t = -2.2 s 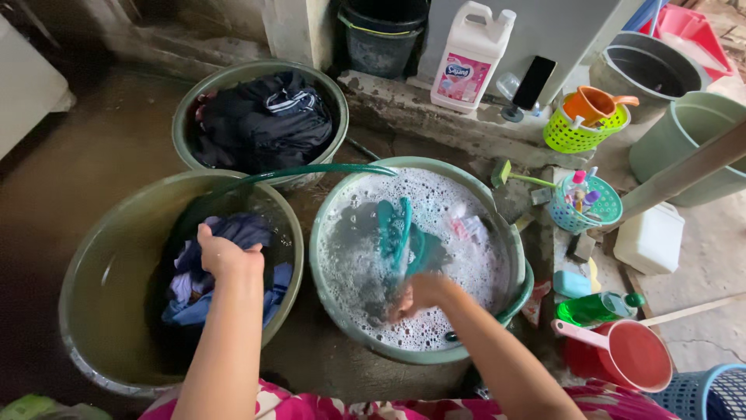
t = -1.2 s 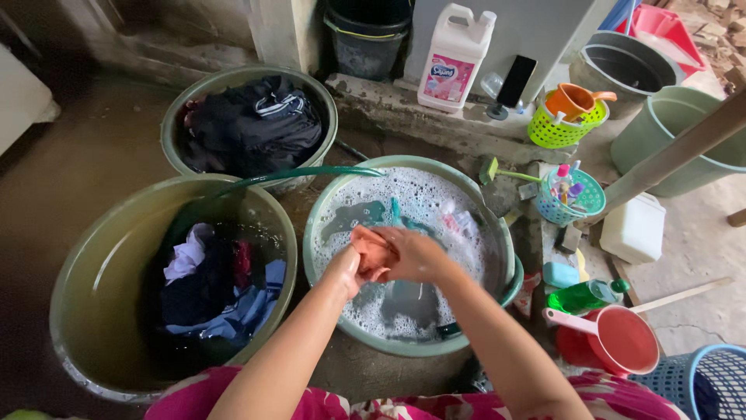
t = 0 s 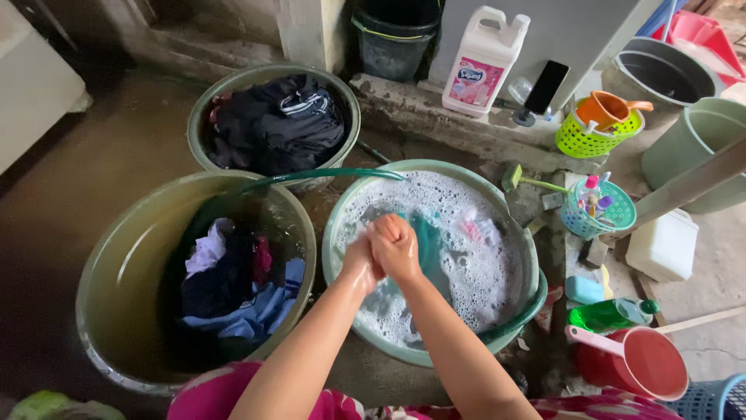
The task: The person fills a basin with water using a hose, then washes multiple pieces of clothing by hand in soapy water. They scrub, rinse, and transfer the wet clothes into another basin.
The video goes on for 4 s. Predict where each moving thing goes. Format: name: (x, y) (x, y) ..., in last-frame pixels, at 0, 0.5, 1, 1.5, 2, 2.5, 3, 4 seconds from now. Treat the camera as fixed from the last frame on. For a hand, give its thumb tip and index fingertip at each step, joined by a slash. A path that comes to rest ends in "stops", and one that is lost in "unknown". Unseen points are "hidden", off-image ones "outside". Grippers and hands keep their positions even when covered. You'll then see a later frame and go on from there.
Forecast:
orange garment: (385, 233) (384, 239) (243, 228) (209, 270) stops
small lilac-gray garment: hidden hidden hidden hidden (457, 266) (398, 255) (406, 256) (384, 239)
large pale beige garment: (478, 230) (478, 230) (478, 230) (480, 255) (426, 242) (466, 250) stops
left hand: (367, 232)/(378, 235) (364, 238)/(382, 240) (215, 227)/(227, 227) (295, 222)/(302, 221) (344, 225)/(348, 226) (387, 249)/(394, 252) (382, 244)/(380, 244) (372, 228)/(382, 231)
right hand: (377, 233)/(377, 232) (370, 237)/(375, 239) (449, 285)/(468, 279) (447, 263)/(449, 251) (443, 212)/(444, 195) (401, 262)/(395, 244) (397, 280)/(396, 265) (402, 214)/(401, 217)

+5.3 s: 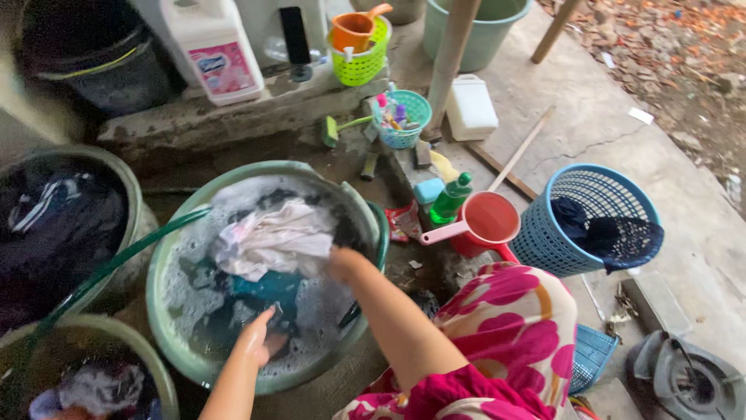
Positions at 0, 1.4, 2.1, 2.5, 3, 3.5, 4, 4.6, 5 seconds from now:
teal-blue garment with white stripe: (266, 292) (196, 316) (216, 331) (223, 313) (251, 305) (237, 292) (226, 302) (207, 329) (224, 288)
large pale beige garment: (275, 237) (232, 261) stops
left hand: (274, 304)/(278, 312) (159, 334)/(125, 304) (186, 335)/(163, 315) (206, 347)/(184, 332) (214, 341)/(221, 335) (195, 277)/(202, 271) (233, 283)/(246, 280) (187, 294)/(216, 279) (218, 292)/(231, 285)
right hand: (324, 269)/(329, 257) (209, 298)/(205, 278) (174, 329)/(143, 297) (179, 296)/(185, 285) (295, 296)/(287, 295) (186, 262)/(192, 256) (174, 290)/(191, 291) (183, 385)/(166, 350) (174, 300)/(189, 288)

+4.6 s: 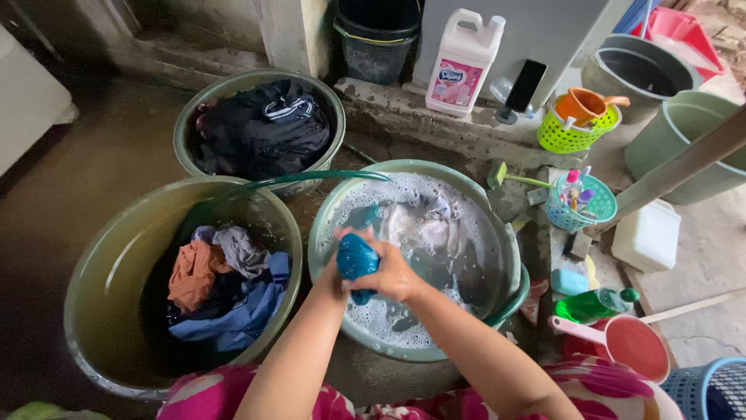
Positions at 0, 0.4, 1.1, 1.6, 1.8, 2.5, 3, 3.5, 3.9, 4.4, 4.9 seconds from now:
teal-blue garment with white stripe: (357, 261) (376, 240) (374, 270) (379, 262) (400, 238) (396, 242) (364, 237) (179, 256) stops
left hand: (356, 227)/(374, 230) (364, 240)/(374, 242) (356, 248)/(339, 261) (359, 223)/(390, 238) (374, 226)/(401, 239) (403, 247)/(407, 245) (375, 248)/(352, 242) (287, 217)/(289, 225) (307, 220)/(309, 219) (357, 232)/(357, 233) (369, 225)/(382, 225)
right hand: (352, 286)/(351, 255) (368, 225)/(374, 223) (403, 265)/(405, 254) (381, 292)/(387, 253) (406, 234)/(418, 215) (397, 216)/(395, 209) (368, 244)/(379, 216) (356, 305)/(353, 282) (373, 314)/(370, 297) (397, 229)/(398, 217) (363, 236)/(369, 237)

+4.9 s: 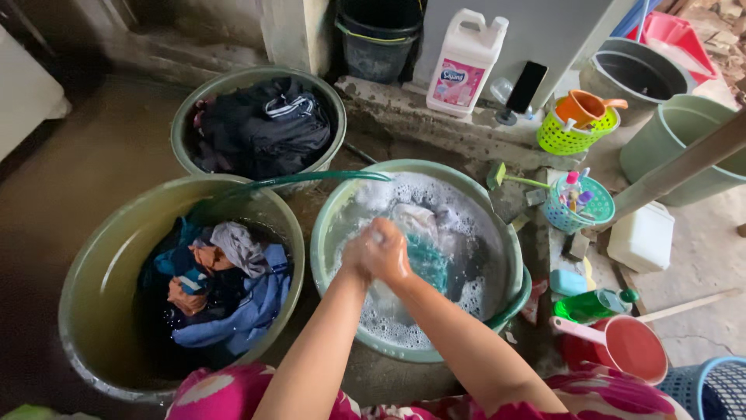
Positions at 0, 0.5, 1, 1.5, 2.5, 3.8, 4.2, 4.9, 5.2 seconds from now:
small pale gray garment: (373, 239) (358, 241) (226, 213) (206, 247) stops
small white garment: hidden hidden (376, 280) (376, 252) (379, 247) (158, 272) stops
large pale beige garment: (420, 220) (420, 220) (420, 220) (420, 220) (420, 220) (367, 212) (384, 212) (380, 216) (383, 237)
left hand: (368, 226)/(381, 225) (354, 233)/(368, 240) (218, 232)/(227, 227) (356, 236)/(364, 241) (363, 245)/(376, 252) (341, 226)/(344, 235) (369, 210)/(382, 209) (311, 212)/(306, 217) (335, 248)/(332, 250)
right hand: (364, 237)/(371, 238) (350, 230)/(355, 237) (363, 263)/(358, 244) (373, 231)/(376, 231) (365, 218)/(369, 234) (367, 218)/(364, 204) (386, 203)/(373, 177) (444, 174)/(440, 170) (411, 263)/(424, 248)

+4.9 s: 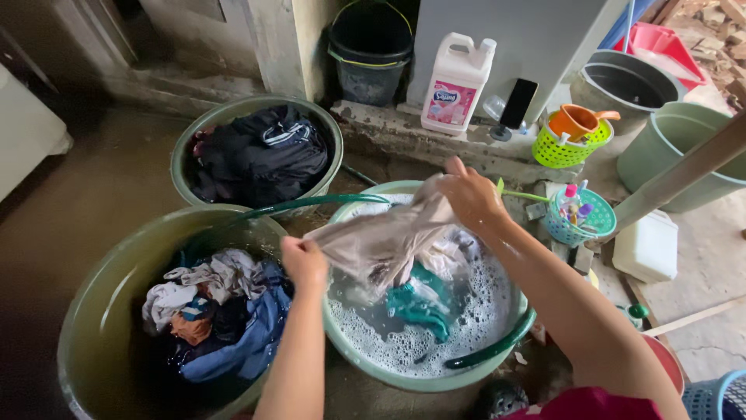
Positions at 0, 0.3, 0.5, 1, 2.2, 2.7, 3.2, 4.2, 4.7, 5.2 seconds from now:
large pale beige garment: (382, 241) (387, 261) (390, 265) (389, 238) (409, 240) (391, 246) (395, 271) (363, 239) (336, 243) (364, 246)
left hand: (314, 238)/(309, 242) (339, 273)/(336, 274) (345, 295)/(345, 290) (340, 205)/(338, 190) (340, 233)/(361, 249) (350, 241)/(375, 243) (368, 286)/(369, 285) (327, 212)/(340, 203) (299, 215)/(323, 209) (341, 215)/(342, 219)
right hand: (446, 195)/(442, 192) (417, 286)/(430, 269) (427, 300)/(425, 280) (443, 185)/(445, 156) (364, 226)/(360, 218) (348, 222)/(345, 234) (378, 287)/(385, 279) (387, 239)/(375, 239) (360, 265)/(358, 240) (369, 239)/(369, 237)

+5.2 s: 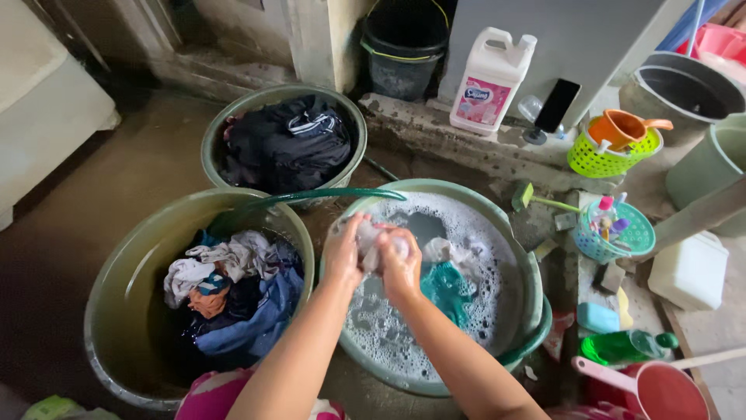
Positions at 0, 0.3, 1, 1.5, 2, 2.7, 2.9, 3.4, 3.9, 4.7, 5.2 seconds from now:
large pale beige garment: (374, 244) (379, 266) (227, 273) stops
teal-green garment with white trim: (445, 291) (445, 291) (425, 301) (382, 300) (395, 279) (398, 261) (474, 281) (418, 247) (405, 260) (354, 372) (384, 309)
left hand: (355, 210)/(357, 214) (387, 248)/(378, 239) (343, 267)/(332, 236) (383, 285)/(384, 242) (343, 218)/(353, 222) (356, 225)/(373, 223) (380, 230)/(409, 231) (392, 251)/(402, 253) (388, 279)/(386, 285) (383, 253)/(411, 270) (386, 249)/(408, 241)
right hand: (380, 236)/(381, 235) (379, 240)/(362, 242) (422, 271)/(420, 262) (423, 246)/(416, 235) (375, 242)/(387, 218) (375, 265)/(379, 228) (391, 229)/(394, 210) (377, 221)/(377, 245) (381, 298)/(384, 286) (418, 299)/(395, 263) (452, 244)/(425, 235)

